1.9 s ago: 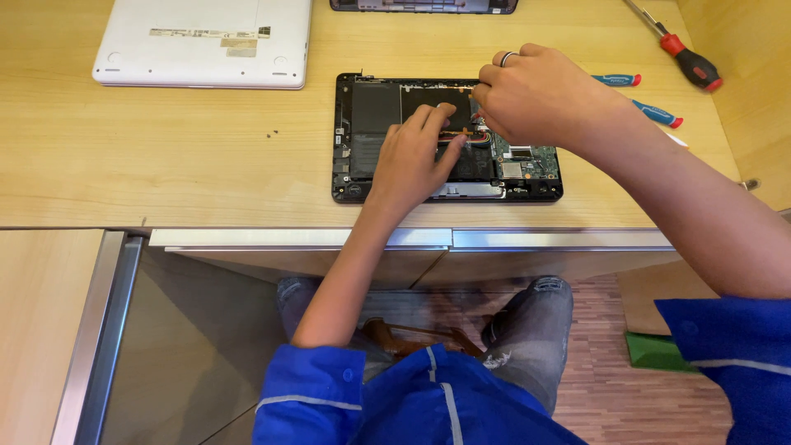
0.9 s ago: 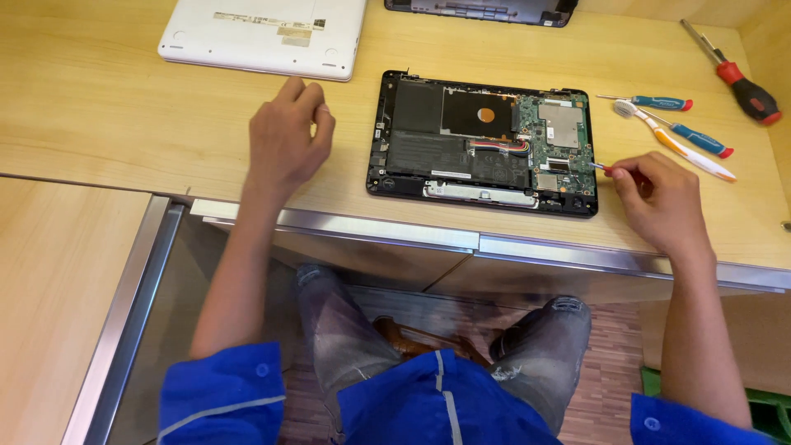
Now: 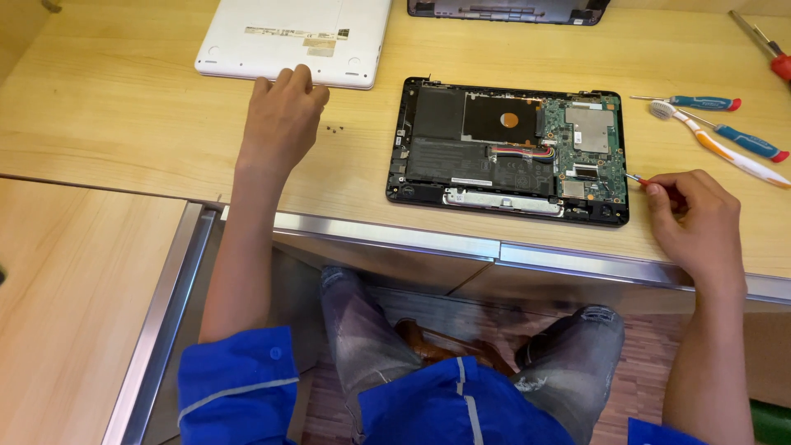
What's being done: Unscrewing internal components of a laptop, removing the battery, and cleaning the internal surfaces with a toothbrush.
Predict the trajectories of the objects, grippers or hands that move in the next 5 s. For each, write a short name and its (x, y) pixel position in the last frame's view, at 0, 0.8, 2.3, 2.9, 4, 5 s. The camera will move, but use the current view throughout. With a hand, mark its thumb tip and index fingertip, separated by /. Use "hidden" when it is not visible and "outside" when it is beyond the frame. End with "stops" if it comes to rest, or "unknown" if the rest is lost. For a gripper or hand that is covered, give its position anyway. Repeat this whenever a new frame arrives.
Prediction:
thin red screwdriver: (654, 187) (655, 181) (544, 98) (472, 87) hidden (455, 82)
left hand: (293, 107)/(307, 112) (439, 83)/(424, 80) (430, 66)/(428, 87) (444, 81)/(431, 84) (443, 84)/(431, 85) (448, 89)/(455, 90)
right hand: (655, 187)/(648, 187) (654, 181)/(650, 180) (543, 99)/(551, 104) (483, 74)/(505, 88) (474, 70)/(482, 83) (476, 80)/(483, 83)

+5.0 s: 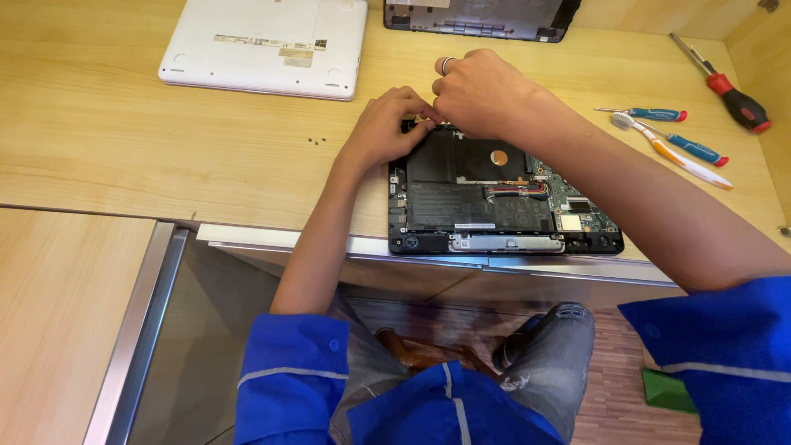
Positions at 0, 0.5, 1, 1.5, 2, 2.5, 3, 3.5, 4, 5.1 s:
thin red screwdriver: (435, 114) hidden hidden hidden hidden hidden hidden (459, 109) (455, 112) hidden
tiny black screw: hidden hidden hidden hidden hidden hidden hidden (450, 118) (440, 117) (326, 138)
left hand: (432, 123)/(438, 124) (434, 127)/(442, 126) (434, 128)/(442, 127) (435, 128)/(443, 127) (432, 128)/(441, 124) (434, 128)/(441, 127) (434, 128)/(444, 125) (435, 122)/(443, 118) (431, 111)/(430, 117) (309, 130)/(313, 129)
right hand: (456, 111)/(463, 113) (460, 112)/(459, 114) (452, 107)/(458, 115) (455, 109)/(466, 114) (456, 113)/(431, 115) (460, 111)/(461, 117) (452, 117)/(469, 122) (467, 104)/(476, 100) (457, 109)/(461, 107) unknown

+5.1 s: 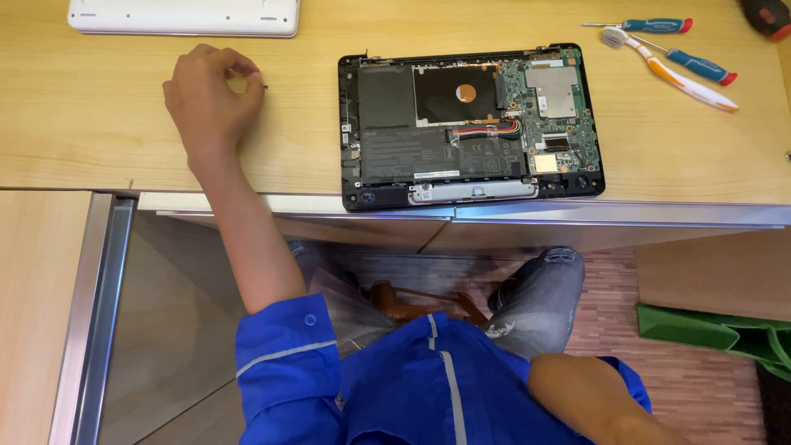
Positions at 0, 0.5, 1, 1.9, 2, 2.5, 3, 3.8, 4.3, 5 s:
open black laptop chassis: (470, 126) (470, 126) (470, 126) (463, 132) (464, 131) (461, 131) (462, 135) (462, 139) (462, 143) (463, 152)
thin red screwdriver: hidden hidden (660, 369) (603, 164) (603, 163) (597, 165) (599, 165) (602, 164) (605, 165) (610, 163)
black L-shaped laptop battery: (399, 151) (399, 151) (399, 151) (399, 151) (399, 151) (399, 151) (399, 151) (399, 151) (399, 151) (401, 188)
left hand: (247, 78)/(252, 77) (246, 72)/(245, 75) (252, 44)/(251, 57) (416, 84)/(383, 73) (415, 84)/(383, 73) (417, 89)/(392, 65) (409, 89)/(387, 67) (417, 93)/(380, 75) (402, 69)/(374, 96) (392, 93)/(382, 104)

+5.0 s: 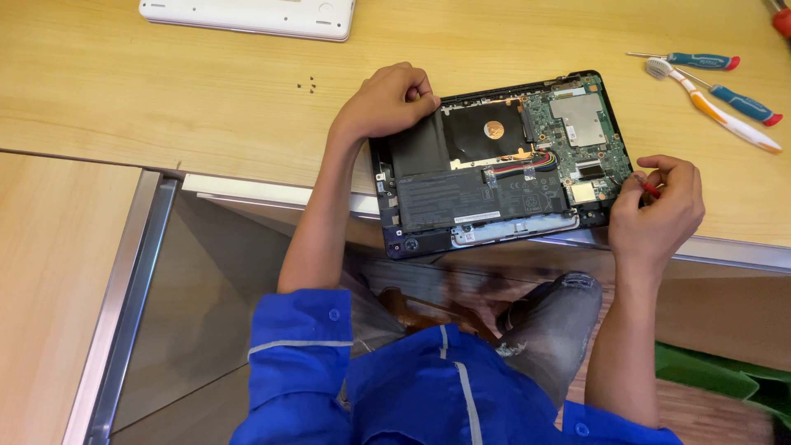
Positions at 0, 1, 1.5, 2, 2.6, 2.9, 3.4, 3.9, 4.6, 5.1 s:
open black laptop chassis: (501, 163) (495, 140) stops
thin red screwdriver: (650, 188) (412, 124) (402, 127) hidden hidden hidden hidden hidden hidden hidden
black L-shaped laptop battery: (435, 194) (423, 166) stops
left hand: (434, 100)/(423, 110) (367, 111)/(376, 107) (380, 134)/(392, 130) (342, 111)/(359, 108) (357, 117)/(364, 115) (373, 135)/(369, 137) (378, 140)/(378, 136) (376, 139)/(378, 137) (376, 146)/(375, 136) (374, 140)/(380, 127)
right hand: (644, 184)/(644, 168) (415, 125)/(433, 122) (403, 118)/(434, 123) (399, 112)/(407, 121) (387, 114)/(406, 120) (391, 119)/(391, 123) (397, 125)/(406, 120) (396, 119)/(405, 123) (393, 127)/(405, 140) (395, 122)/(411, 138)

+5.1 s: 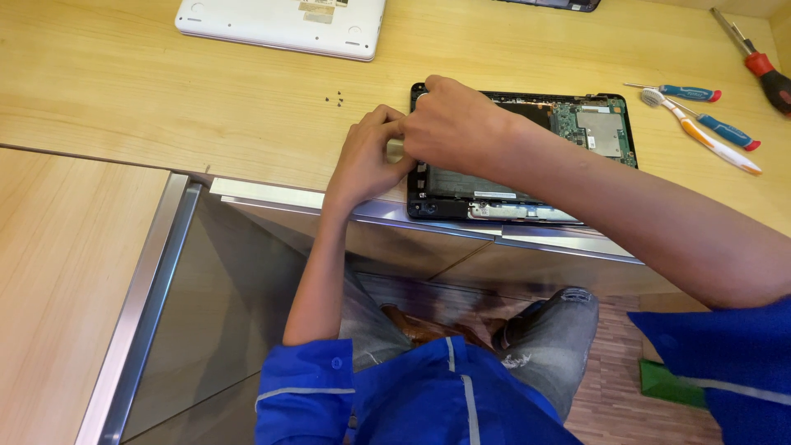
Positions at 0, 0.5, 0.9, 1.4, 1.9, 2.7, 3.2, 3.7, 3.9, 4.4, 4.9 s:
thin red screwdriver: hidden hidden hidden hidden hidden (482, 131) (716, 226) (720, 225) (722, 225) (723, 218) (730, 220)
left hand: (412, 154)/(418, 142) (417, 152)/(415, 145) (410, 154)/(413, 144) (412, 154)/(414, 147) (414, 153)/(412, 147) (400, 121)/(403, 128) (298, 109)/(293, 114) (284, 97)/(296, 114) (346, 180)/(334, 188) (388, 397)/(354, 409) (368, 411)/(351, 416)
right hand: (433, 137)/(450, 153) (428, 133)/(444, 140) (431, 131)/(439, 144) (441, 135)/(453, 147) (437, 129)/(439, 140) (490, 126)/(486, 125) (690, 217)/(697, 211) (700, 219)/(700, 212) (701, 220)/(702, 213) (704, 212)/(704, 210) (708, 215)/(706, 212)

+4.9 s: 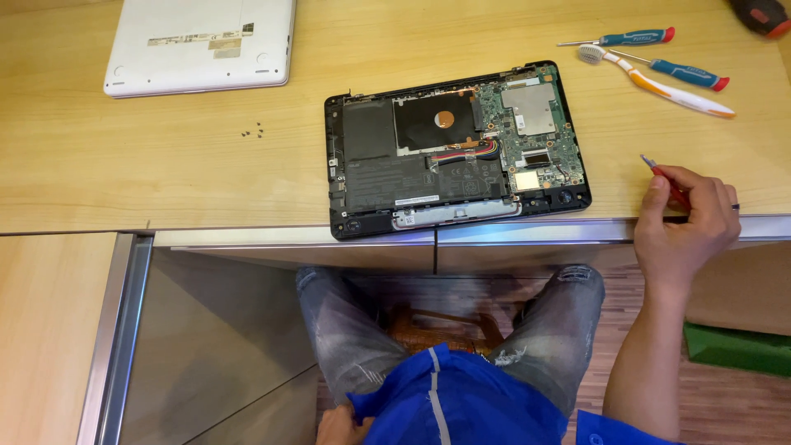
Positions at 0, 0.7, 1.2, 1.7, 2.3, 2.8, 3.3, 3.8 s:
thin red screwdriver: (669, 184) (682, 190) (691, 191) (687, 186) (704, 201) (618, 153) (651, 170) (651, 170)
black L-shaped laptop battery: (383, 178) (383, 178) (386, 179) (387, 177) (410, 125) (290, 172) (382, 187) (524, 129)
left hand: (371, 418)/(357, 424) (521, 161)/(488, 139) (473, 143)/(486, 135) (480, 135)/(490, 129) (371, 64)/(378, 57) (159, 85)/(167, 80) (242, 109)/(249, 80) (293, 135)/(410, 123)
right hand: (664, 175)/(663, 172) (672, 177)/(666, 173) (673, 176)/(668, 173) (672, 174)/(667, 175) (653, 190)/(672, 189) (624, 156)/(618, 134) (469, 217)/(463, 180) (585, 78)/(561, 80)

